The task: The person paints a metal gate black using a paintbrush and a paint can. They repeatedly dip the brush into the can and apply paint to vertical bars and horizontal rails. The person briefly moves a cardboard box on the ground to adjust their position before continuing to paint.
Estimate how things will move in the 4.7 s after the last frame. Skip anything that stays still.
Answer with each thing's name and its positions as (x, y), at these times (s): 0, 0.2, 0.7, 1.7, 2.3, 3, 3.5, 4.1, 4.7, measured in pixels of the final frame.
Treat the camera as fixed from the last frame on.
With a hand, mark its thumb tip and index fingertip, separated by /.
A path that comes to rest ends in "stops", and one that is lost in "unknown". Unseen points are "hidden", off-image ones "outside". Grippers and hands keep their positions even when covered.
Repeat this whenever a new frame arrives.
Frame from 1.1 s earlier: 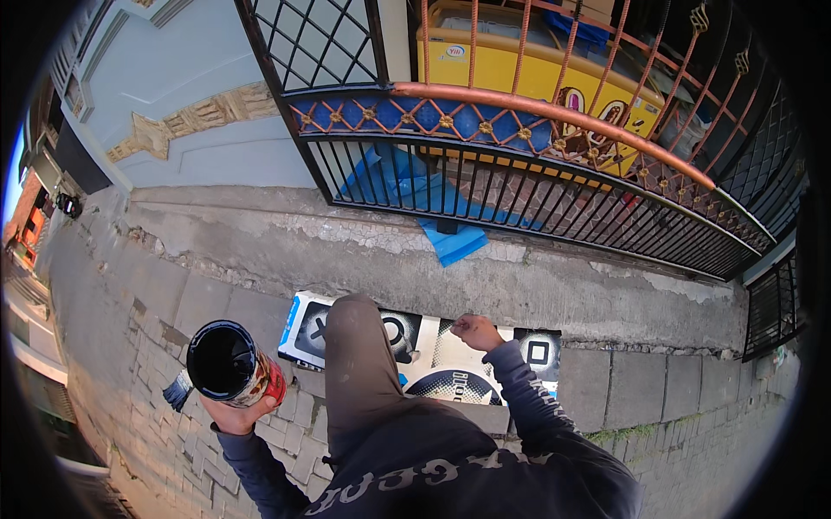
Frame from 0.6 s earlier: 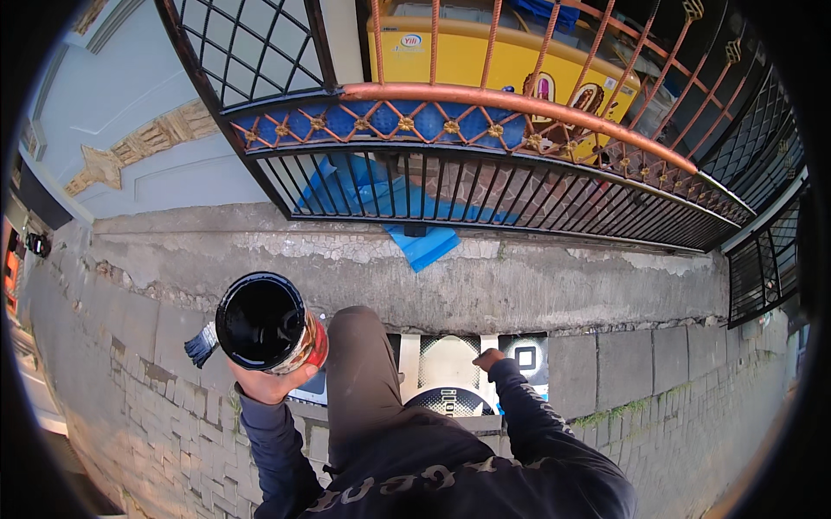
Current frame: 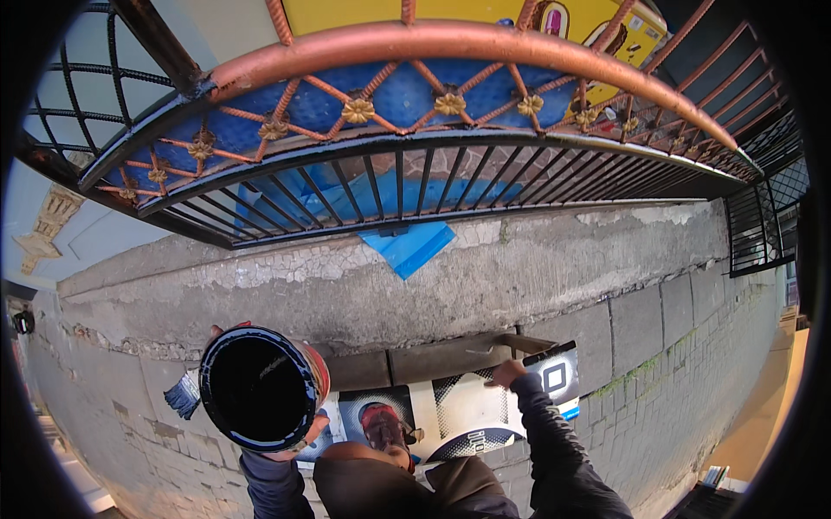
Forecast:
can of black paint: (261, 388) (264, 381) (199, 360) hidden hidden hidden hidden hidden hidden
paintbrush with red-tipped handle: (192, 388) (187, 382) (146, 375) hidden hidden hidden hidden hidden hidden
left hand: (324, 422)/(272, 368) (320, 420)/(267, 360) (242, 400)/(189, 351) unknown
right hand: (476, 375)/(494, 355) outside unknown

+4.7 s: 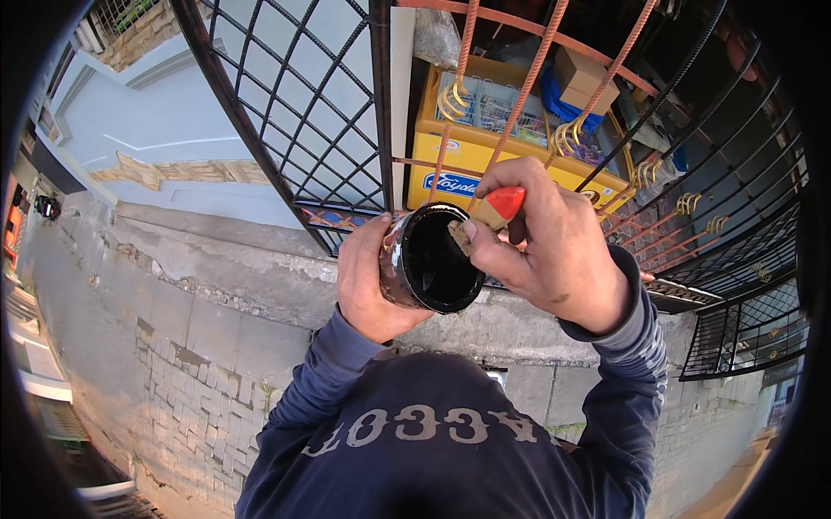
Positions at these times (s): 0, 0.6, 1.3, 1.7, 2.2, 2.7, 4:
can of black paint: (432, 258) (433, 242) (420, 244) (414, 245) (422, 252) (424, 249) (434, 237)
paintbrush with red-tipped handle: (478, 223) (476, 216) (476, 207) (466, 252) (484, 234) (489, 223) (539, 245)
left hand: (440, 292)/(386, 217) (428, 286)/(393, 209) (418, 287)/(377, 210) (415, 288)/(372, 210) (417, 288)/(382, 212) (418, 286)/(385, 211) (430, 281)/(399, 203)
right hand: (468, 235)/(485, 186) (465, 225)/(477, 184) (483, 216)/(494, 167) (488, 261)/(478, 237) (515, 256)/(521, 229) (500, 224)/(509, 199) (565, 258)/(575, 251)

